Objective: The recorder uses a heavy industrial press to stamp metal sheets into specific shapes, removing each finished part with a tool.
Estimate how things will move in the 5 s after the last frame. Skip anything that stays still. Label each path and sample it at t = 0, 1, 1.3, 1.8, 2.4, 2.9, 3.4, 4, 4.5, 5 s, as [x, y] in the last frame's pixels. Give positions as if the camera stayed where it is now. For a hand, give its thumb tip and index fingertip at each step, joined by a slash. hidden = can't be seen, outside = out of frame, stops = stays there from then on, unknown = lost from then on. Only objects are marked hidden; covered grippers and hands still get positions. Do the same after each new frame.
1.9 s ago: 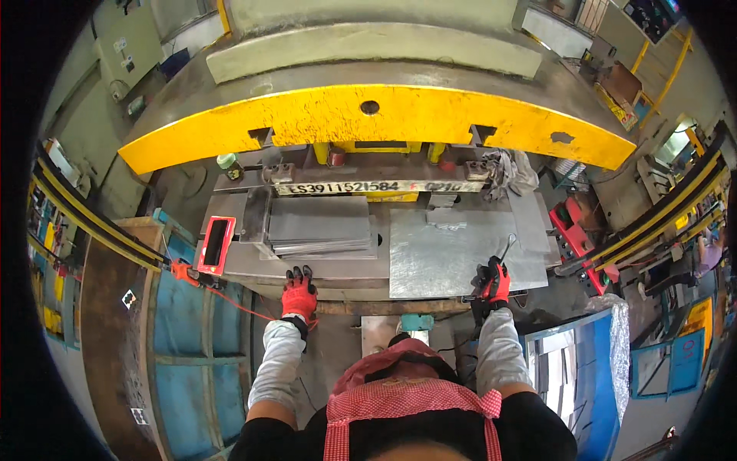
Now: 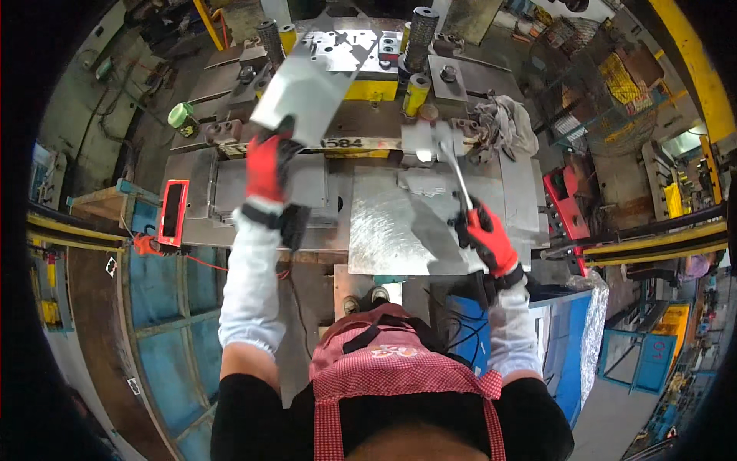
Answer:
metal pickup tool with red handle: [462, 187] [366, 222] [372, 89] [387, 94] [491, 230] [490, 233] [489, 232] [490, 231] [491, 231] [378, 73]
rectangular metal sheet: [313, 83] [332, 210] [342, 94] [328, 84] [340, 81] [341, 80] [339, 80] [344, 85] [343, 79] [335, 84]
left hand: [296, 141]/[294, 130] [246, 152]/[281, 157] [311, 161]/[346, 159] [314, 126]/[345, 127] [318, 120]/[349, 123] [319, 118]/[347, 122] [318, 118]/[340, 122] [321, 119]/[346, 119] [320, 113]/[349, 119] [320, 128]/[337, 123]
right hand: [465, 227]/[460, 199] [404, 269]/[386, 225] [387, 106]/[379, 100] [383, 102]/[383, 94] [475, 237]/[472, 241] [479, 235]/[473, 243] [478, 236]/[473, 240] [478, 236]/[477, 239] [474, 236]/[471, 238] [386, 104]/[385, 88]

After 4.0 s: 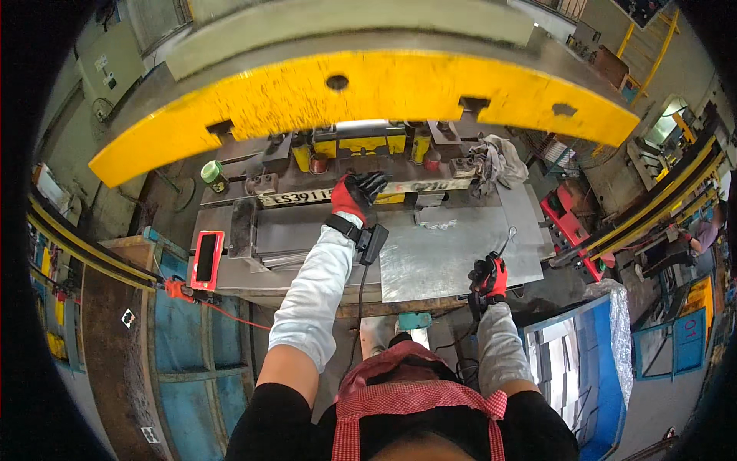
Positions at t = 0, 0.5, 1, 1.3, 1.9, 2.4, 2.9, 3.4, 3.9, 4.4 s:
metal pickup tool with red handle: [501, 251] [502, 252] [393, 129] [383, 160] [472, 239] [452, 235] [375, 219] [380, 246] [380, 235] [431, 213]
rectangular metal sheet: [363, 144] [362, 139] [356, 143] [333, 201] [96, 373] hidden hidden hidden hidden hidden
rectangular metal sheet: [294, 229] [294, 229] [294, 229] [294, 229] [294, 229] [294, 229] [294, 229] [300, 221] [308, 234] [358, 142]
small stamped metal part: hidden hidden hidden [343, 139] [436, 218] [433, 219] hidden hidden hidden hidden
left hand: [349, 172]/[369, 171] [348, 166]/[372, 170] [350, 178]/[363, 174] [322, 260]/[323, 244] [144, 373]/[143, 365] [286, 325]/[286, 319] [322, 278]/[336, 270] [305, 239]/[322, 241] [334, 276]/[326, 273] [338, 183]/[342, 175]
right hand: [491, 257]/[491, 261] [488, 259]/[486, 262] [402, 153]/[399, 141] [404, 182]/[396, 176] [479, 255]/[472, 249] [458, 262]/[451, 245] [395, 232]/[391, 225] [409, 266]/[394, 249] [408, 254]/[397, 245] [450, 249]/[436, 228]

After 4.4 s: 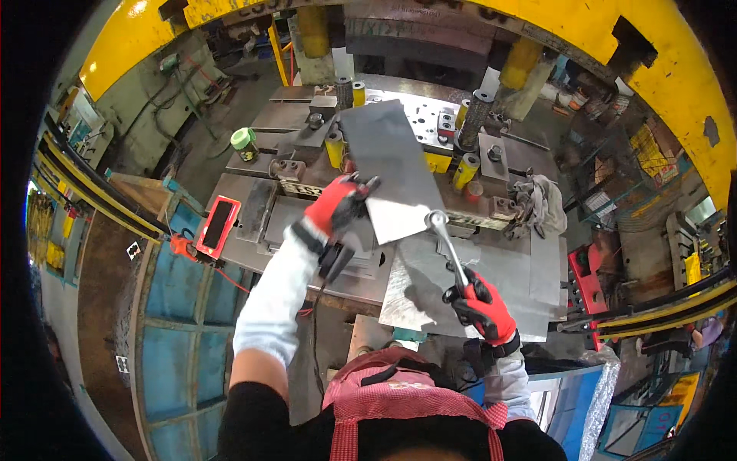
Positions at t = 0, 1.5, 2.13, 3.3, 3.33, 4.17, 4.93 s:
metal pickup tool with red handle: [454, 256] [429, 228] [517, 297] stops
rectangular metal sheet: [391, 169] [391, 153] [400, 149] [399, 150] [400, 150] [401, 148] [400, 161]
left hand: [365, 194]/[372, 186] [382, 180]/[399, 186] [387, 177]/[398, 183] [386, 176]/[402, 180] [386, 177]/[402, 180] [387, 174]/[403, 177] [394, 183]/[404, 178]
right hand: [461, 301]/[454, 273] [438, 266]/[432, 251] [496, 303]/[508, 295] [502, 302]/[500, 304] stops

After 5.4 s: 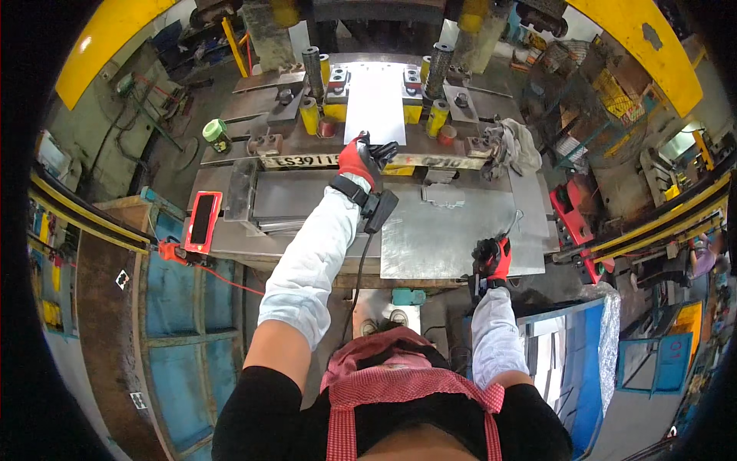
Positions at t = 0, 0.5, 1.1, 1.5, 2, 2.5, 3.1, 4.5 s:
metal pickup tool with red handle: [508, 234] [401, 97] [470, 215] [466, 219] [493, 233] stops
rectangular metal sheet: [375, 104] [369, 105] [371, 105] [371, 89] stops
left hand: [356, 132]/[373, 135] [359, 133]/[370, 139] [355, 131]/[364, 132] [359, 113]/[368, 113] [344, 227]/[340, 213] [317, 271]/[316, 246] stops
right hand: [490, 239]/[490, 240] [412, 122]/[408, 114] [476, 236]/[472, 222] [466, 237]/[462, 239] [483, 246]/[483, 251] stops

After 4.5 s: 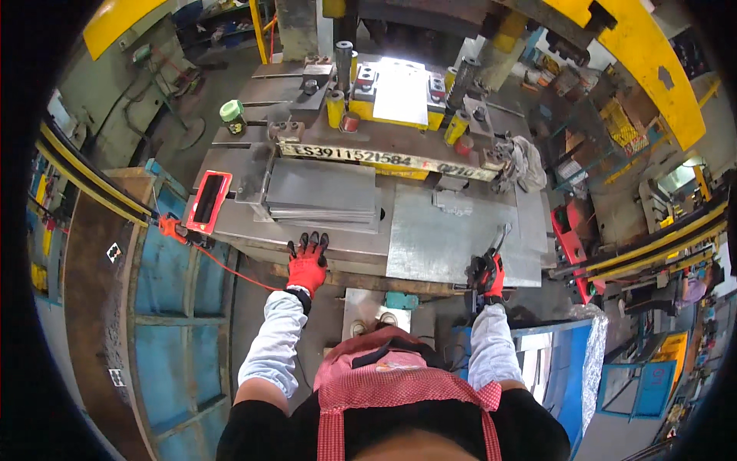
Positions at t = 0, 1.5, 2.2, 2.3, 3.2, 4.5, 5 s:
metal pickup tool with red handle: [497, 247] [487, 217] [443, 190] [444, 148] [460, 124] [502, 246] [505, 249]
rectangular metal sheet: [402, 92] [345, 122] [407, 187] [405, 147] [396, 109] [400, 106] [402, 127]
left hand: [323, 261]/[324, 238] [293, 125]/[294, 113] [337, 141]/[364, 148] [352, 153]/[379, 161] [376, 137]/[396, 139] [380, 132]/[400, 135] [390, 134]/[409, 135]
right hand: [491, 254]/[487, 258] [482, 244]/[485, 225] [465, 226]/[454, 201] [462, 179]/[453, 160] [454, 143]/[457, 127] [494, 252]/[490, 255] [495, 254]/[493, 258]

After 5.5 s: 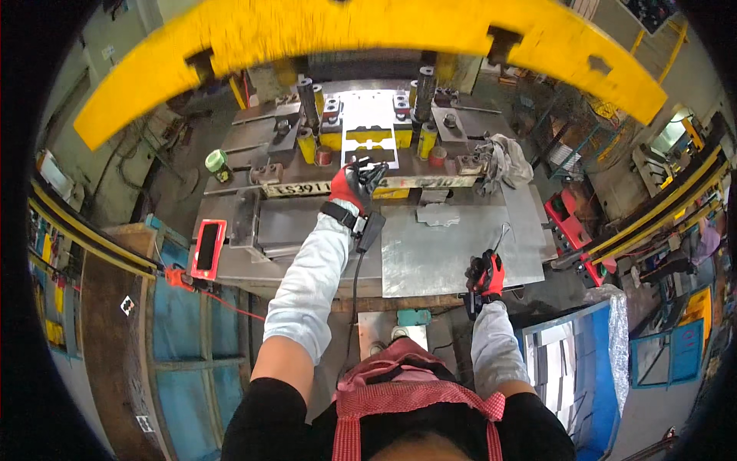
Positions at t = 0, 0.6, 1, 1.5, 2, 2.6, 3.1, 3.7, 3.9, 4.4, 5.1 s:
metal pickup tool with red handle: [496, 248] [444, 162] [405, 181] [472, 244] [460, 232] [383, 209] [433, 228] [412, 186] [418, 182] [499, 245] [499, 244]
rectangular metal sheet: [368, 129] [367, 138] [346, 197] [119, 362] hidden hidden hidden hidden hidden hidden hidden
rectangular metal sheet: [294, 222] [294, 222] [294, 222] [294, 222] [294, 222] [305, 216] [366, 149] [366, 122] [366, 129] stops
small stamped metal part: hidden hidden [363, 150] [438, 218] [436, 214] hidden hidden hidden hidden hidden hidden
left hand: [351, 158]/[368, 159] [354, 177]/[372, 174] [331, 266]/[335, 250] [153, 344]/[155, 339] [238, 318]/[241, 315] [314, 239]/[326, 229] [351, 193]/[351, 182] [354, 166]/[370, 166] [359, 162]/[371, 166] stops
right hand: [487, 255]/[485, 259] [442, 189]/[439, 174] [421, 206]/[411, 200] [484, 264]/[475, 255] [465, 254]/[458, 241] [401, 227]/[396, 219] [449, 260]/[436, 242] [434, 210]/[427, 207] [437, 213]/[432, 209] [487, 253]/[488, 257] [491, 250]/[489, 256]

